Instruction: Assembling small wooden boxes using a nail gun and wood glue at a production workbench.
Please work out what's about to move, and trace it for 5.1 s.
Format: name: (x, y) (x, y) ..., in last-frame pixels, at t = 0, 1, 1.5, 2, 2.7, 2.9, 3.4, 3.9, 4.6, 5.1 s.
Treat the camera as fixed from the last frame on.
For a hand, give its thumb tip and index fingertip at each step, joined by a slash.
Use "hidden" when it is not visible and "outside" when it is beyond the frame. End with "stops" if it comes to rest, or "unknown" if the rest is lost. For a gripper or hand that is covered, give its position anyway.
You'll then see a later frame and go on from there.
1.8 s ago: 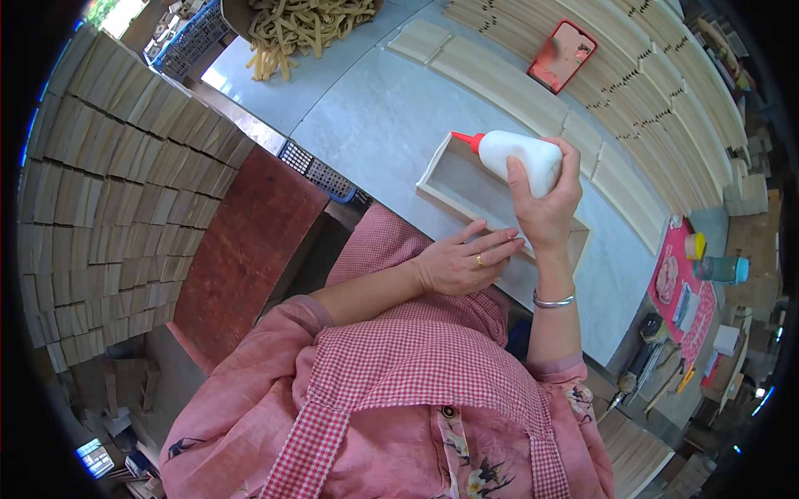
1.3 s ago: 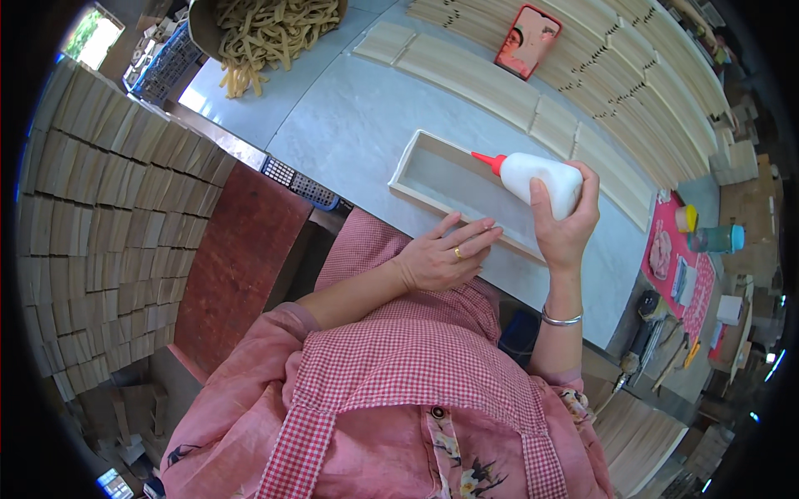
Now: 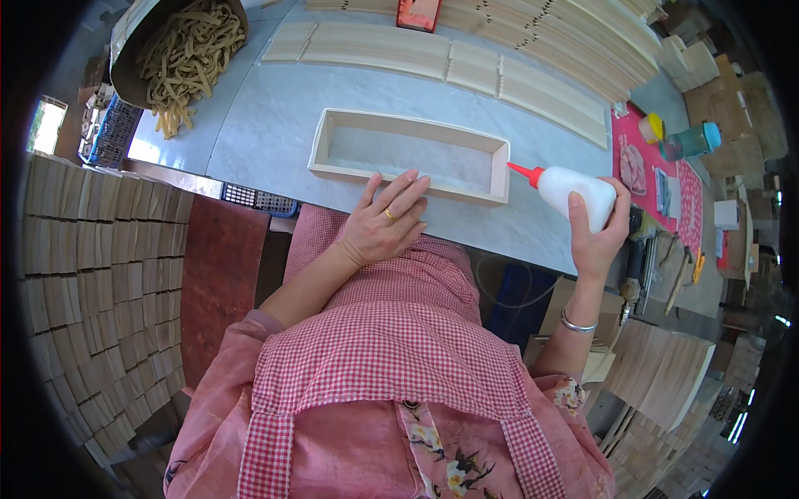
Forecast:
white glue bottle with red nozzle: (573, 195) (383, 164) (455, 185) (540, 217) (584, 208) (617, 211) (627, 137) stops
left hand: (419, 223)/(423, 200) (418, 237)/(421, 214) (420, 236)/(422, 208) (417, 235)/(421, 207) (414, 235)/(417, 207) (409, 236)/(412, 210) (397, 242)/(402, 216) (386, 227)/(391, 203) (413, 241)/(420, 218) (413, 246)/(424, 229)
right hand: (574, 196)/(600, 180) (385, 170)/(410, 136) (455, 188)/(484, 158) (542, 219)/(569, 198) (589, 215)/(606, 207) (624, 218)/(630, 215) (618, 143)/(626, 153) (623, 355)/(613, 363) (579, 368)/(579, 354) (619, 384)/(650, 381)

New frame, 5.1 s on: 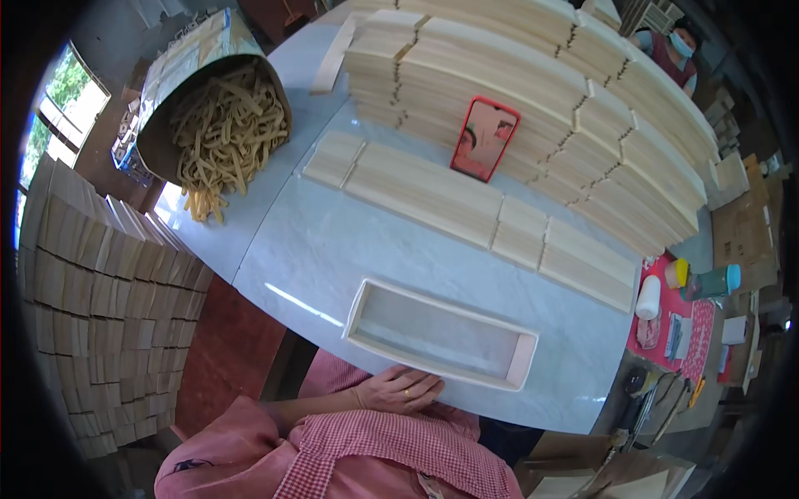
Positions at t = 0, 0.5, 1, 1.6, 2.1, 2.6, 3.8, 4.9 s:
thin rectangular wooden panel: hidden (660, 463) (680, 421) (454, 391) (443, 316) (470, 325) (438, 324) (452, 328)
left hand: (429, 394)/(442, 384) (426, 392)/(445, 387) (431, 395)/(443, 382) (401, 381)/(412, 356) (326, 303)/(322, 276) (351, 326)/(342, 296) (347, 324)/(345, 313) (337, 320)/(335, 312)
right hand: outside (623, 461)/(648, 475) (646, 447)/(670, 450) (488, 438)/(496, 400) (502, 378)/(513, 326) (529, 380)/(537, 323) (497, 369)/(502, 323) (524, 374)/(525, 376)

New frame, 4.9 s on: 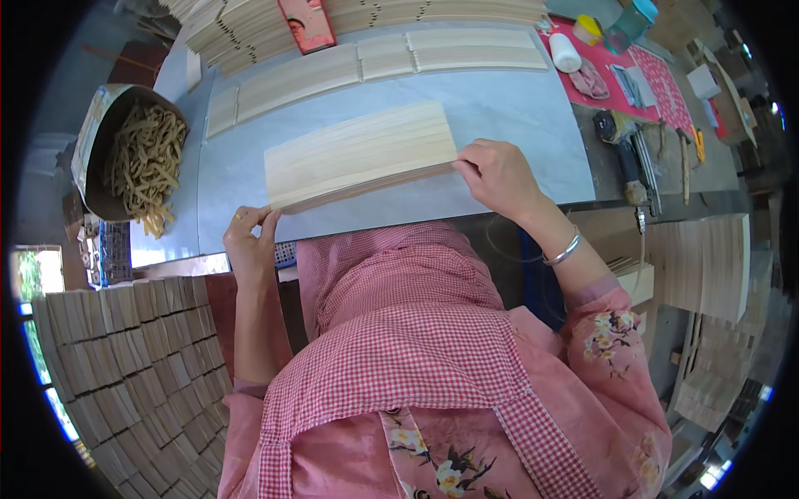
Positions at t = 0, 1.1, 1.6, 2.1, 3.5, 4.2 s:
left hand: (274, 215)/(271, 210) (417, 174)/(395, 138) (434, 168)/(412, 132) (437, 171)/(416, 134) (436, 164)/(410, 130) (301, 227)/(290, 222)
right hand: (465, 160)/(469, 162) (444, 106)/(449, 107) (446, 108)/(448, 106) (459, 116)/(457, 123) (474, 161)/(470, 151) (476, 157)/(483, 155)

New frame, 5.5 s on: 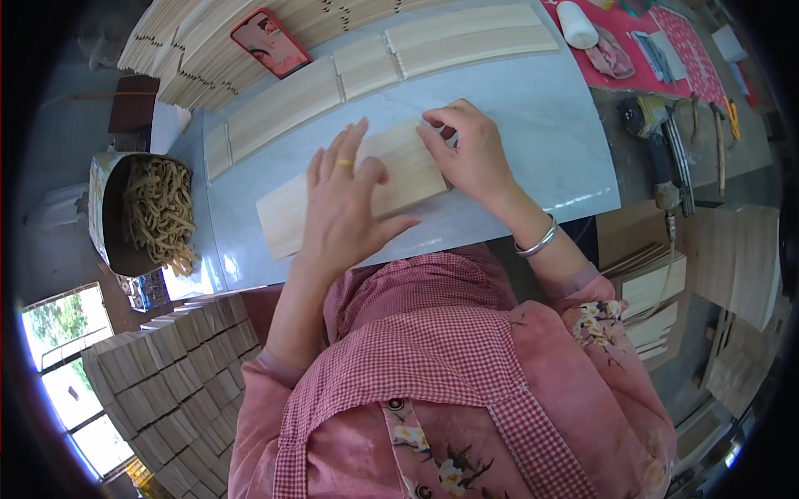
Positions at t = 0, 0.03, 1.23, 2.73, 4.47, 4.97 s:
left hand: (407, 216)/(378, 189) (408, 212)/(381, 185) (264, 223)/(259, 220) (420, 198)/(397, 166) (444, 184)/(418, 148) unknown
right hand: (423, 136)/(422, 128) (423, 135)/(422, 128) (418, 141)/(421, 137) (455, 189)/(460, 192) (478, 181)/(476, 179) (478, 180)/(475, 177)

